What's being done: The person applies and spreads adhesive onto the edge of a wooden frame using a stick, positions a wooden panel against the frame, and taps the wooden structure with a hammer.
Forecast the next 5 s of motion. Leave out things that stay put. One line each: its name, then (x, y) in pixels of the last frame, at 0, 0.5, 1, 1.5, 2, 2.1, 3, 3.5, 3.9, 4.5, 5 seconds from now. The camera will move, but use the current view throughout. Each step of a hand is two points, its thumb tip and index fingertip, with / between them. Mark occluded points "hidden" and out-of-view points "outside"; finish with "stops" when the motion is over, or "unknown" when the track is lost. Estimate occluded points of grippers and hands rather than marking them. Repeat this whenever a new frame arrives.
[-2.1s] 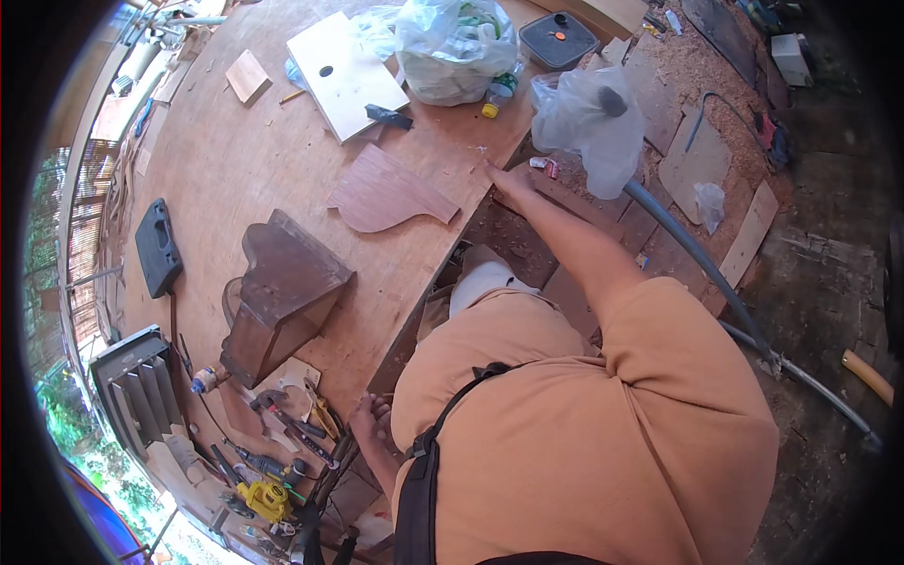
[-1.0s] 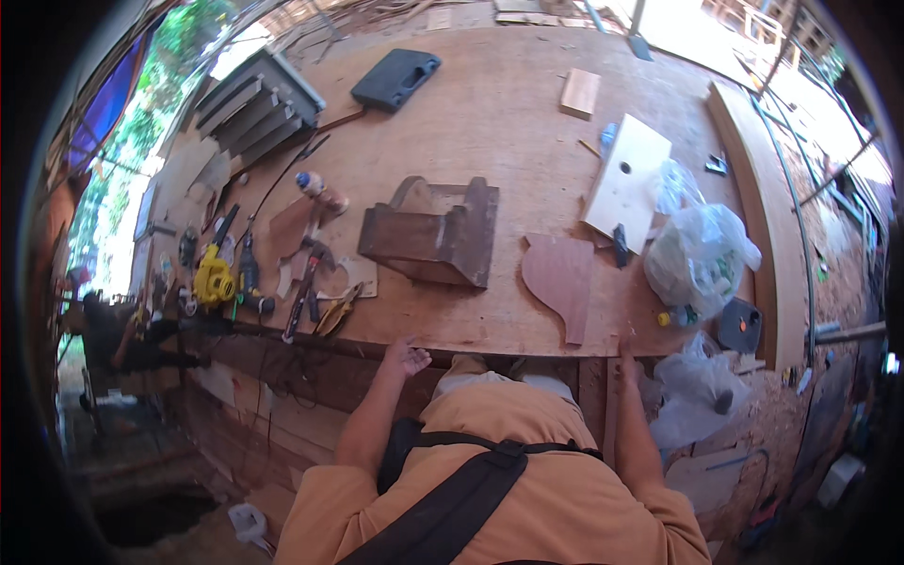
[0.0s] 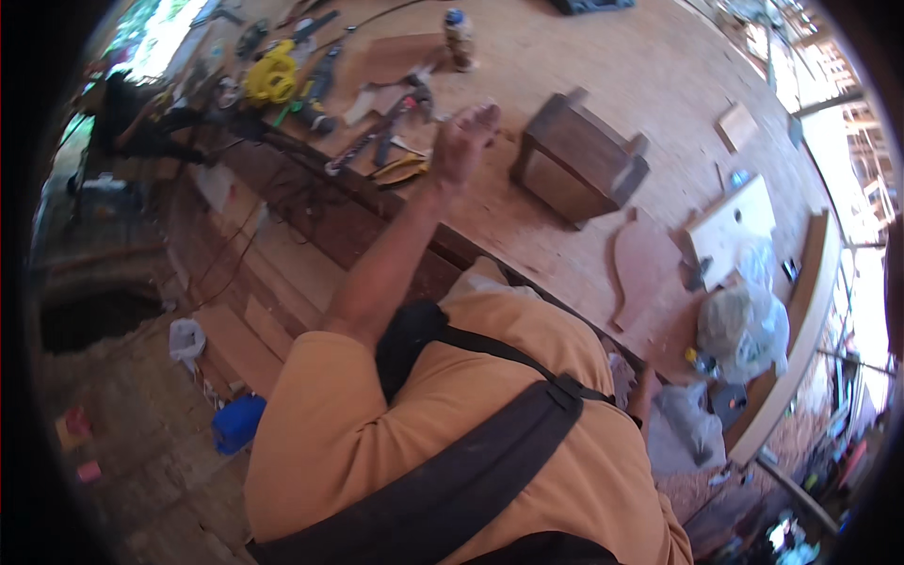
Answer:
left hand: (493, 110)/(501, 120) (563, 138)/(547, 115) (575, 171)/(544, 100) (568, 182)/(542, 104) (538, 201)/(536, 133) (529, 196)/(529, 136) (574, 232)/(569, 199) (565, 220)/(559, 183) (559, 217)/(545, 187) (512, 220)/(504, 208) (481, 232)/(465, 233)
right hand: (650, 358)/(643, 367) (672, 283)/(671, 278) (697, 159)/(661, 124) (688, 154)/(657, 126) (695, 151)/(660, 128) (695, 152)/(661, 128) (797, 493)/(710, 541) (806, 466)/(727, 510) (815, 448)/(739, 493) (642, 374)/(601, 306) (544, 273)/(558, 273)

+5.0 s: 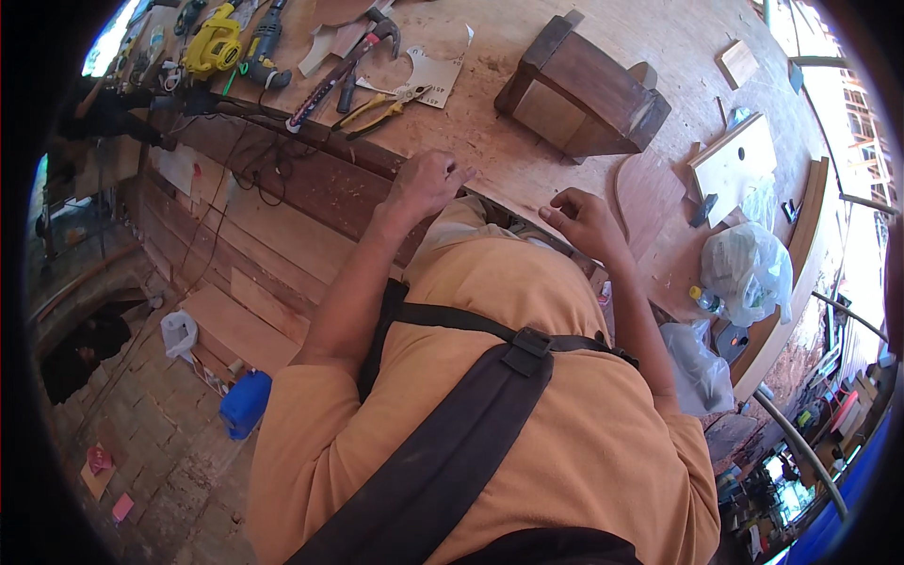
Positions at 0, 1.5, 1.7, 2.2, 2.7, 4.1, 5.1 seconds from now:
left hand: (467, 174)/(448, 176) (436, 165)/(422, 160) (434, 160)/(421, 154) (441, 164)/(428, 149) (439, 173)/(431, 149) (432, 183)/(415, 160) (445, 182)/(428, 161)
right hand: (543, 215)/(557, 213) (565, 238)/(582, 227) (560, 239)/(577, 224) (561, 241)/(576, 226) (555, 238)/(573, 223) (556, 240)/(568, 228) (569, 241)/(578, 227)

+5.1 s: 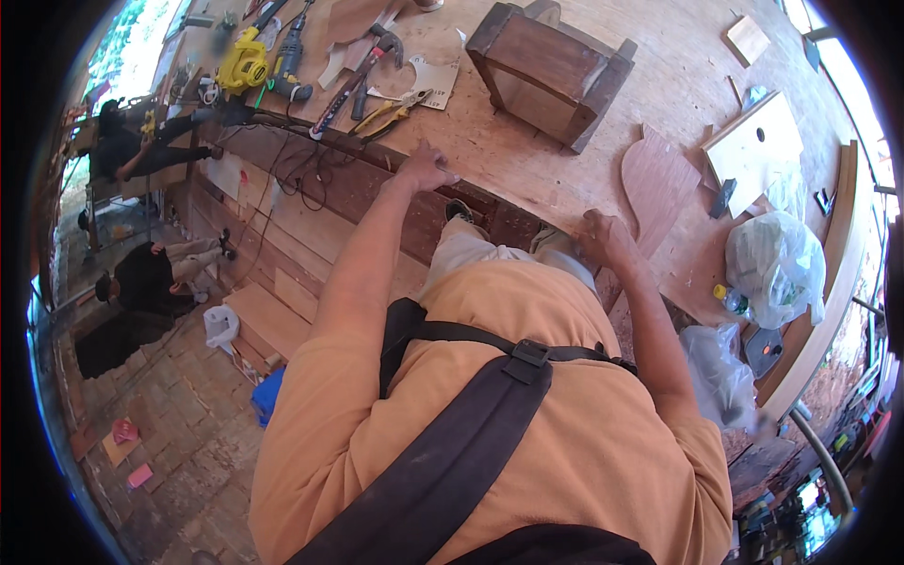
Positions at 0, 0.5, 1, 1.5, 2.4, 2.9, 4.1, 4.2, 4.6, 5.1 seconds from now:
dark brown wooden shelf frame: (548, 73) (548, 73) (548, 73) (548, 73) (544, 62) (556, 74) (518, 80) (511, 89) (502, 101) (504, 110)
left hand: (456, 182)/(442, 163) (469, 178)/(455, 165) (478, 194)/(470, 171) (461, 176)/(452, 155) outside (532, 7)/(518, 35) (465, 140)/(497, 137) (469, 150)/(494, 149) (474, 163)/(491, 171) (462, 162)/(473, 179)
right hand: (579, 236)/(589, 221) (554, 225)/(558, 202) (520, 195)/(515, 160) (523, 201)/(527, 177) (662, 39)/(601, 30) (693, 92)/(662, 62) (462, 77)/(457, 53) (464, 92)/(452, 67) (469, 114)/(453, 88) (464, 109)/(448, 86)

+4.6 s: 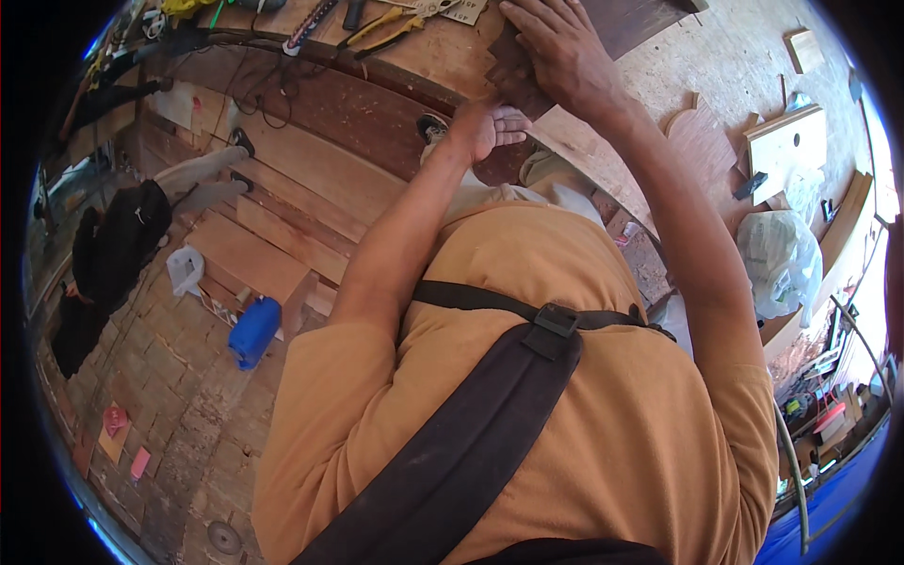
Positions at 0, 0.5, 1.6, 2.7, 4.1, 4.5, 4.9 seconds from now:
dark brown wooden shelf frame: (572, 35) (582, 48) (592, 33) (591, 18) outside outside (567, 25)
left hand: (501, 88)/(516, 98) (505, 95)/(512, 114) (543, 129)/(512, 129) (518, 89)/(479, 79) (484, 71)/(450, 36) (483, 75)/(445, 41) (508, 85)/(463, 63)
right hand: (528, 40)/(509, 4) (525, 34)/(505, 1) (524, 42)/outside (502, 26)/outside (479, 25)/outside (489, 20)/outside (518, 15)/outside

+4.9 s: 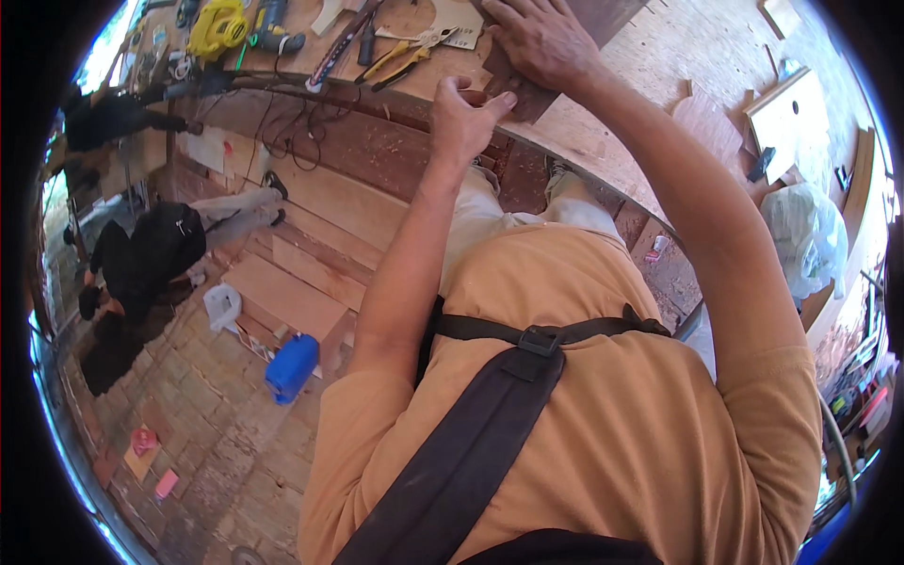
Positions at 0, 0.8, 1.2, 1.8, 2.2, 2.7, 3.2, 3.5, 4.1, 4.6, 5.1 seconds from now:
dark brown wooden shelf frame: (554, 35) (552, 39) (556, 32) (564, 28) (564, 29) (549, 28) (539, 27) (537, 28) (528, 13) outside outside
left hand: (510, 99)/(468, 85) (520, 106)/(489, 98) (504, 90)/(470, 87) (534, 107)/(494, 95) (520, 95)/(494, 89) (471, 111)/(474, 115) (412, 166)/(423, 170) (420, 172)/(433, 179) (436, 156)/(444, 164) (503, 107)/(477, 104) (514, 96)/(480, 79)
right hand: (504, 30)/outside (500, 30)/outside (500, 29)/outside (503, 25)/outside (504, 25)/outside (519, 22)/outside (531, 19)/outside (532, 19)/outside (526, 21)/outside (520, 29)/outside (518, 30)/outside

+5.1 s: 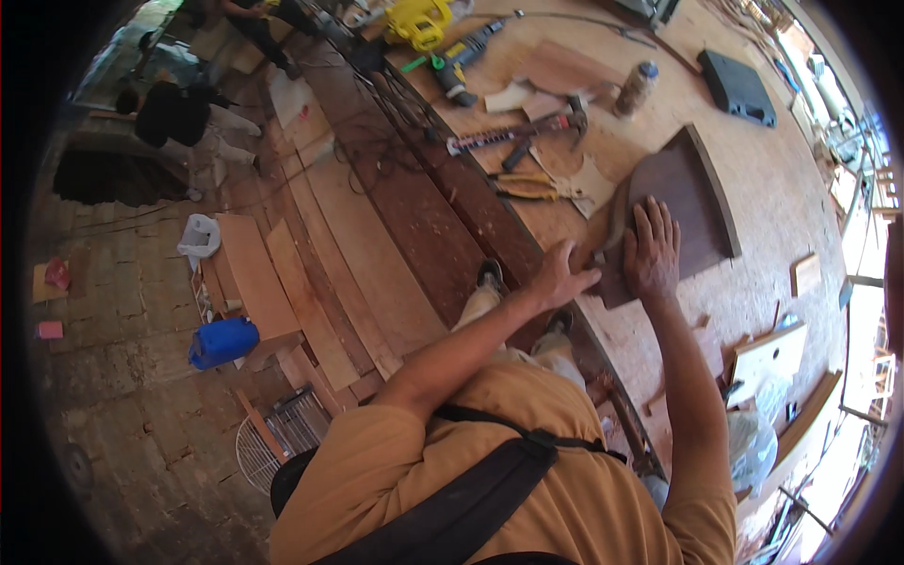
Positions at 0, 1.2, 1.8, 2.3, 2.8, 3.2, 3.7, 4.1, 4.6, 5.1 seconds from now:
dark brown wooden shelf frame: (664, 215) (648, 241) (629, 264) (613, 264) (615, 265) (617, 251) (626, 241) (624, 241) (617, 250) (665, 237)
claw hammer with red and black handle: (520, 131) (503, 129) (527, 217) (571, 298) (566, 292) (548, 280) (491, 188) (518, 194) (535, 206) (535, 206)
left hand: (594, 275)/(576, 245) (533, 138)/(520, 127) (518, 228)/(517, 234) (561, 305)/(546, 295) (555, 302)/(538, 293) (542, 292)/(525, 286) (513, 186)/(488, 182) (541, 181)/(529, 178) (591, 251)/(569, 229) (606, 265)/(582, 241)
right hand: (631, 233)/(640, 207) (638, 232)/(652, 207) (631, 223)/(646, 202) (627, 217)/(641, 201) (626, 219)/(641, 200) (624, 214)/(638, 198) (624, 217)/(639, 198) (625, 216)/(638, 196) (627, 217)/(642, 199) (631, 222)/(644, 200)

